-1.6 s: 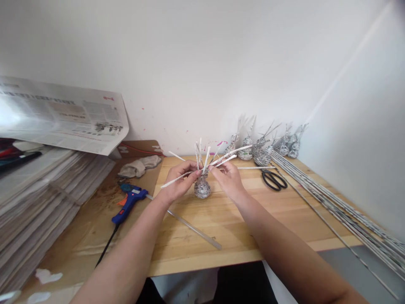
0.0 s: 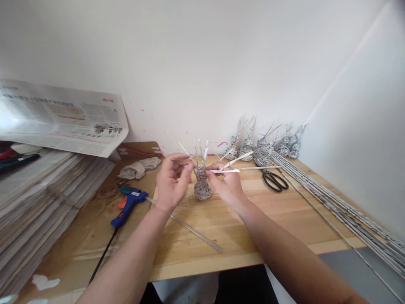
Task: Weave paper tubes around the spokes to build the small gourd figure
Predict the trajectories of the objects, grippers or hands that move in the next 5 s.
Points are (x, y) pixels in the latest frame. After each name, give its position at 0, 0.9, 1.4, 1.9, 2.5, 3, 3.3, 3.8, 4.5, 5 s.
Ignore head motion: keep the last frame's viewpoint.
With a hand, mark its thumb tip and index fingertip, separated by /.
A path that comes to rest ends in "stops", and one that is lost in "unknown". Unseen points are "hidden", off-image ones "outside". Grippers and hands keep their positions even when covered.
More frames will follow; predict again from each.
left hand: (192, 165)/(187, 156) (198, 170)/(197, 170) (202, 173)/(202, 172) (200, 174)/(201, 174) (203, 174)/(202, 171) stops

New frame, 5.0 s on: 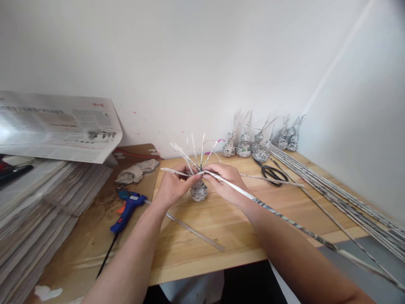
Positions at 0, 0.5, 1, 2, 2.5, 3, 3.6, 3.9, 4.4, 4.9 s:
left hand: (201, 176)/(198, 174) (202, 177)/(202, 177) (193, 169)/(193, 171) (199, 174)/(200, 174) (200, 176)/(198, 177) (198, 175)/(197, 176) (201, 176)/(197, 176) (201, 175)/(200, 171) (199, 172)/(196, 171) (198, 172)/(196, 173)
right hand: (205, 175)/(202, 173) (205, 171)/(202, 174) (205, 174)/(201, 177) (204, 169)/(201, 170) (203, 173)/(199, 172) (201, 175)/(198, 173) (200, 177)/(207, 175) (208, 166)/(207, 174) (204, 171)/(204, 165) (204, 170)/(208, 170)

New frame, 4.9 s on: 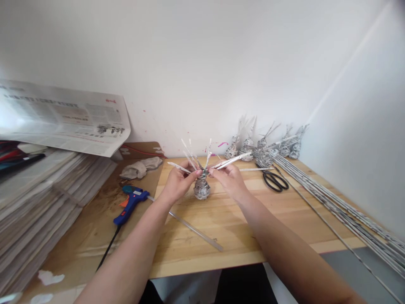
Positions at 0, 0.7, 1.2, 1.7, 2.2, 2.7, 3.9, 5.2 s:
left hand: (202, 172)/(199, 172) (203, 173)/(202, 174) (202, 173)/(202, 173) (201, 173)/(201, 173) (196, 168)/(199, 174) (174, 159)/(164, 154) (204, 176)/(202, 177) (203, 176)/(202, 177)
right hand: (207, 170)/(211, 170) (219, 161)/(215, 164) (207, 172)/(208, 171) (203, 179)/(204, 172) (207, 172)/(210, 173) (206, 173)/(208, 175) (219, 174)/(211, 165) (204, 180)/(205, 176)

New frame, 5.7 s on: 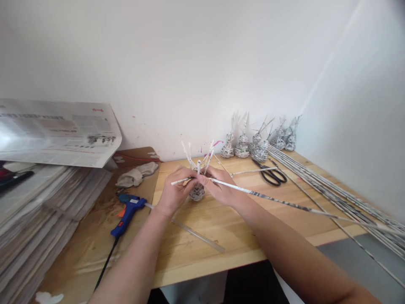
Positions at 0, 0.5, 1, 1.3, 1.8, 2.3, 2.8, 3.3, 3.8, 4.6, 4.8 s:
left hand: (198, 178)/(198, 179) (198, 178)/(185, 159) (200, 179)/(191, 161) (199, 178)/(192, 169) (199, 179)/(198, 175) (199, 179)/(197, 174) (198, 179)/(197, 175) (198, 179)/(197, 176) stops
right hand: (199, 178)/(198, 177) (200, 176)/(197, 180) (202, 175)/(196, 173) (204, 171)/(199, 175) (205, 170)/(200, 177) (207, 169)/(200, 176) (209, 169)/(199, 176) (210, 170)/(201, 178) (208, 168)/(200, 175) (201, 175)/(198, 174) (202, 174)/(199, 175)

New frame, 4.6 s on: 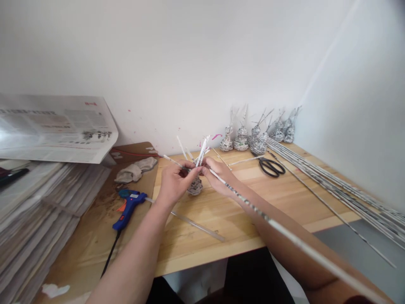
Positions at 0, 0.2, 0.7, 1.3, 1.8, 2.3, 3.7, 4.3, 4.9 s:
small woven newspaper gourd with spokes and weaving strands: (194, 183) (195, 183) (194, 182) (194, 181) (202, 181) stops
right hand: (200, 168)/(197, 167) (201, 167)/(199, 168) (200, 168)/(198, 163) (203, 165)/(205, 167) (202, 167)/(197, 166) (201, 175)/(203, 172) (204, 163)/(204, 163) (204, 163)/(203, 163) (203, 163)/(211, 159)

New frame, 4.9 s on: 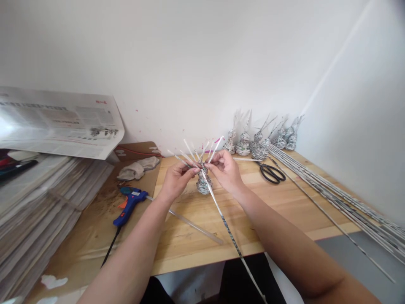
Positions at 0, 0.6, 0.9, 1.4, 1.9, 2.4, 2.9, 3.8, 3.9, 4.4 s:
left hand: (200, 170)/(199, 168) (201, 169)/(200, 168) (201, 168)/(200, 169) (203, 171)/(201, 171) (200, 167)/(198, 168) (198, 167)/(200, 165) (201, 171)/(201, 167) (200, 172)/(198, 168) (198, 169)/(196, 164) (196, 165)/(197, 159)
right hand: (205, 165)/(213, 161) (201, 169)/(202, 166) (202, 169)/(203, 166) (203, 169)/(202, 167) (203, 168)/(206, 168) (205, 164)/(209, 164) (206, 164)/(206, 163) (204, 170)/(202, 169) stops

